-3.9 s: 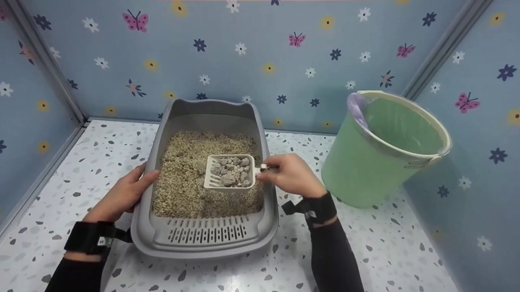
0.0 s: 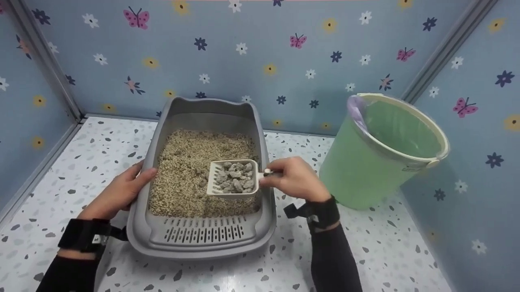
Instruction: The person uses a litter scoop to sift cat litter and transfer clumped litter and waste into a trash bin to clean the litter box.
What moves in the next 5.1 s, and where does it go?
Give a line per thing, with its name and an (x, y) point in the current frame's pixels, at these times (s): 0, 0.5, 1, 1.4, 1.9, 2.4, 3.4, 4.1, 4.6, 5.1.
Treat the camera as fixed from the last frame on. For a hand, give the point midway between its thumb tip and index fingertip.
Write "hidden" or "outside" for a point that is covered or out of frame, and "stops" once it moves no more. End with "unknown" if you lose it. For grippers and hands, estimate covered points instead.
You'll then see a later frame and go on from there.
white slotted litter scoop: (235, 178) (230, 179) (230, 179) (230, 178) (230, 176) (256, 155) (335, 107) (390, 101) (395, 113) (389, 119)

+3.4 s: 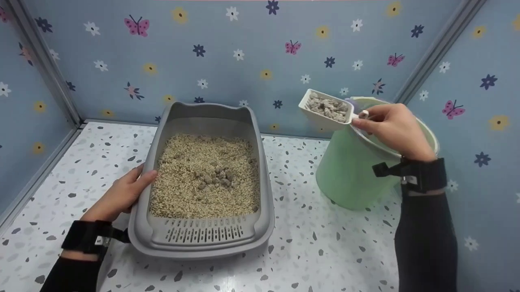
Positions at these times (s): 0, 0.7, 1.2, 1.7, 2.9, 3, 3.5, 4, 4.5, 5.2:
white slotted litter scoop: (329, 109) (381, 103) (386, 115) (381, 121) (382, 109) (384, 106) (338, 106) (268, 138) (245, 169) (249, 188)
right hand: (350, 122) (392, 118) (400, 126) (396, 130) (409, 122) (410, 122) (359, 117) (288, 138) (262, 153) (242, 156)

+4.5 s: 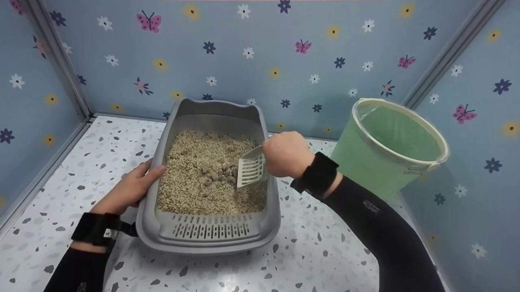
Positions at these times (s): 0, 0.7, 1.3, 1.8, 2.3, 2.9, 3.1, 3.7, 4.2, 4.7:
white slotted litter scoop: (253, 167) (256, 187) (243, 177) (231, 173) (218, 176) (205, 180) (200, 179) (194, 176) (191, 173) (189, 169)
right hand: (271, 152) (250, 154) (243, 156) (242, 150) (231, 162) (219, 171) (215, 172) (208, 170) (206, 167) (205, 164)

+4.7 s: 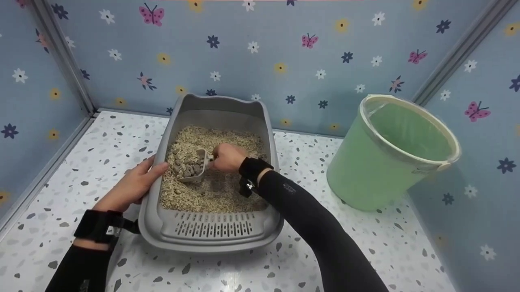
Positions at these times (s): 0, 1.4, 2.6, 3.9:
white slotted litter scoop: (192, 165) (191, 165) (192, 162) (188, 151)

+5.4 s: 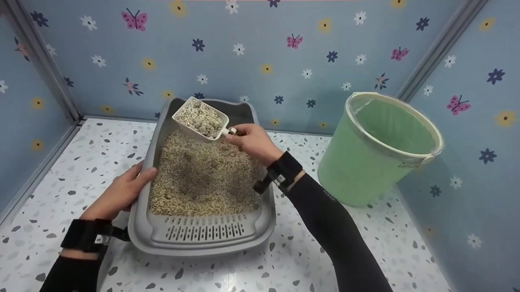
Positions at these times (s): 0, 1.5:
white slotted litter scoop: (202, 119) (232, 155)
right hand: (219, 134) (254, 160)

